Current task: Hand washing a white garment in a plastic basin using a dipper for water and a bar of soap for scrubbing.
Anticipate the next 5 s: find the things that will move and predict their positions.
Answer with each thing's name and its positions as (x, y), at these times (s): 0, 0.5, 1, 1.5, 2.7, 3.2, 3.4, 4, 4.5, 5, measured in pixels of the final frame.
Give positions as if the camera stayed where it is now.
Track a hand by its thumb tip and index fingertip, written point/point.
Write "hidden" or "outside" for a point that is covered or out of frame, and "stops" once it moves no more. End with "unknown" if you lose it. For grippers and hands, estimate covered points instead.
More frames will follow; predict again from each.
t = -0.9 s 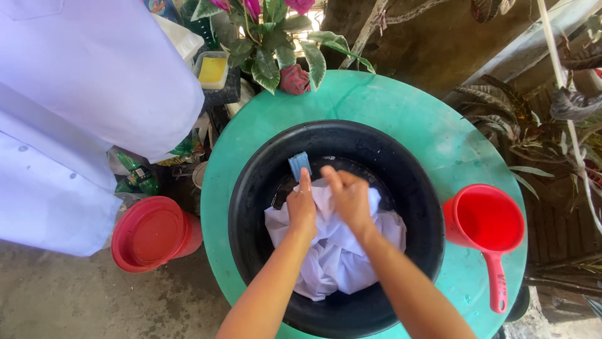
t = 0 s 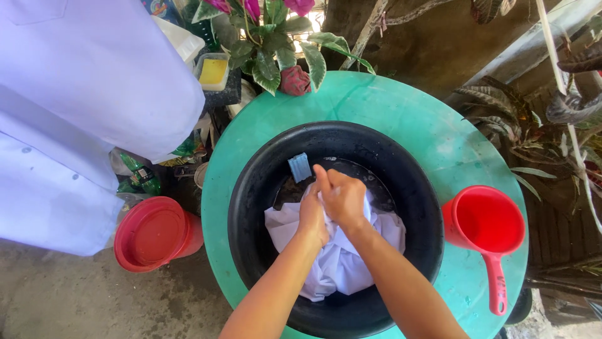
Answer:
white garment: (335, 245) (334, 244) (334, 243) (336, 231) (334, 249) (327, 231) (326, 233) (330, 230) (331, 232) (336, 240)
blue soap bar: (299, 168) (299, 168) (299, 168) (299, 168) (299, 168) (299, 168) (299, 168) (336, 170) (299, 163) (296, 192)
left hand: (315, 178)/(330, 183) (314, 180)/(329, 189) (313, 179)/(327, 189) (321, 181)/(323, 181) (316, 182)/(332, 193) (303, 196)/(303, 186) (290, 196)/(293, 190) (288, 178)/(301, 184) (290, 175)/(309, 174) (295, 183)/(315, 184)
right hand: (315, 170)/(327, 188) (308, 181)/(320, 196) (307, 186)/(320, 201) (350, 163)/(351, 183) (310, 199)/(321, 212) (305, 172)/(319, 161) (293, 176)/(312, 163) (337, 167)/(341, 170) (299, 178)/(303, 150) (295, 200)/(301, 179)

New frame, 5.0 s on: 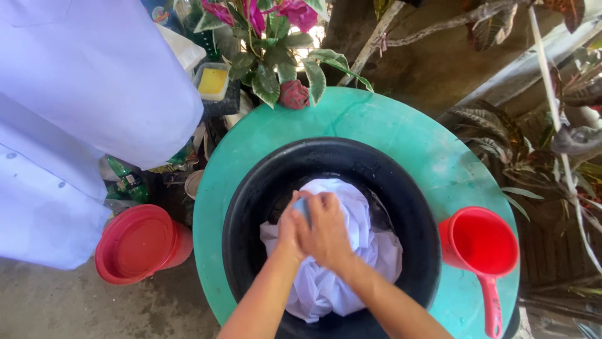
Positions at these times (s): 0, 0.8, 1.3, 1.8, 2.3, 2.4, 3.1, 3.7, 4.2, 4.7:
blue soap bar: (301, 208) (320, 223) (329, 229) (323, 223) (307, 245) (309, 244) (298, 200) (292, 183) (297, 180) (297, 180)
left hand: (295, 196)/(315, 197) (283, 237)/(277, 223) (317, 256)/(290, 226) (313, 264)/(291, 225) (310, 264)/(292, 227) (309, 265)/(292, 229) (311, 264)/(294, 229) (313, 260)/(296, 228) (313, 235)/(302, 231) (313, 221)/(311, 202)
right hand: (296, 214)/(302, 192) (353, 206)/(349, 211) (322, 234)/(337, 214) (321, 236)/(319, 217) (307, 248)/(309, 230) (310, 250)/(311, 232) (298, 184)/(299, 197) (298, 168)/(306, 164) (311, 226)/(306, 225) (340, 219)/(337, 206)

